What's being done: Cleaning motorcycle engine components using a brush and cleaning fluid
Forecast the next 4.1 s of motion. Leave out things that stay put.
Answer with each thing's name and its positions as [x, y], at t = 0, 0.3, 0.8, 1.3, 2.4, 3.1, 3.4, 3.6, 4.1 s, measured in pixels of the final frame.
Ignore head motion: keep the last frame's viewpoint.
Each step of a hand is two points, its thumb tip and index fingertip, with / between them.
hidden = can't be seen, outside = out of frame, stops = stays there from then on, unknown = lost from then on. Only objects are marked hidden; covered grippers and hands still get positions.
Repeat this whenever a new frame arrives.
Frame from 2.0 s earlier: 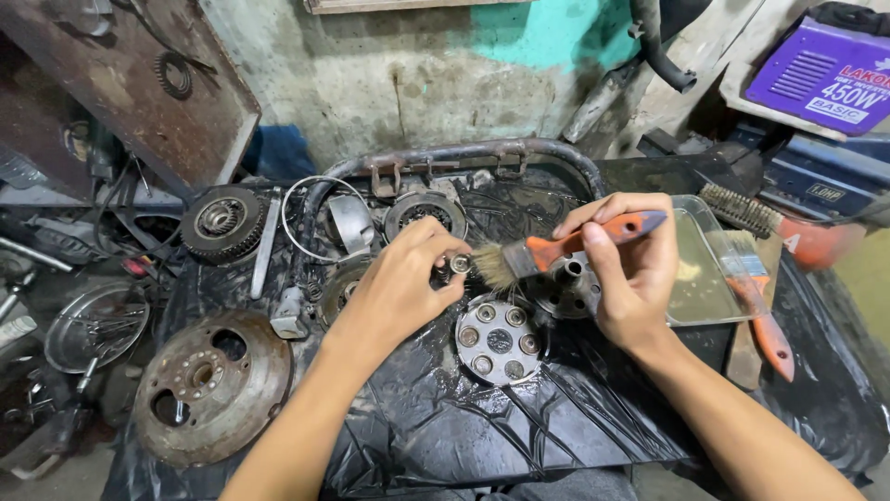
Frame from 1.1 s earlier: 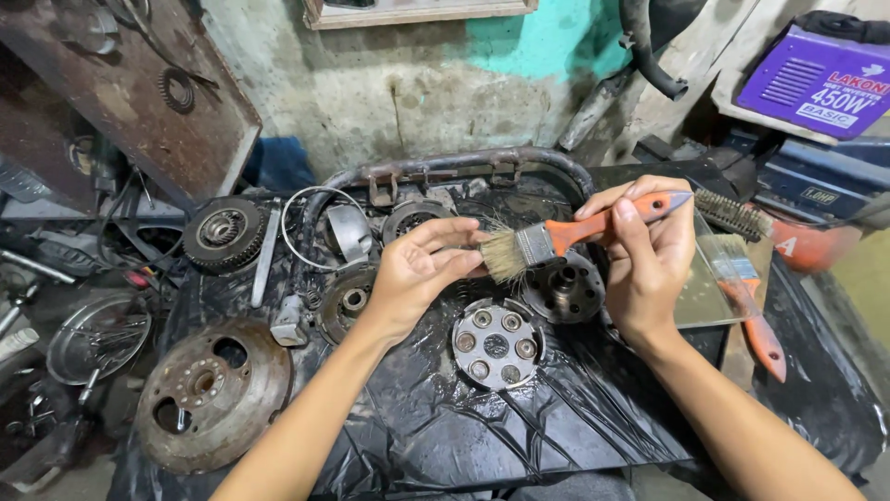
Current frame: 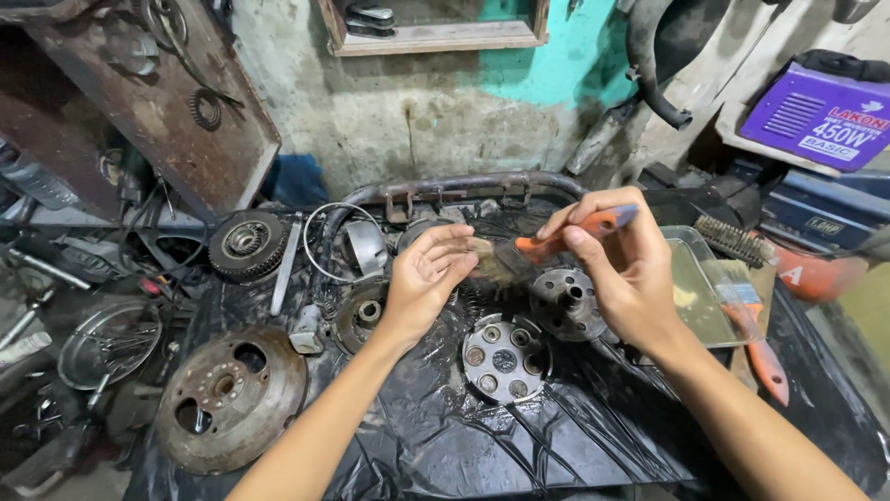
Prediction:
left hand: [472, 256]/[466, 227] [472, 254]/[464, 224] [479, 260]/[473, 230] [482, 262]/[479, 235] [478, 260]/[474, 230] [473, 257]/[469, 227] [470, 257]/[466, 228] [469, 257]/[467, 229] [479, 264]/[480, 239]
right hand: [570, 227]/[578, 219] [560, 220]/[562, 212] [590, 218]/[594, 209] [585, 224]/[588, 216] [584, 232]/[591, 228] [584, 241]/[590, 240] [574, 242]/[580, 239] [580, 239]/[587, 238] [584, 237]/[590, 235]

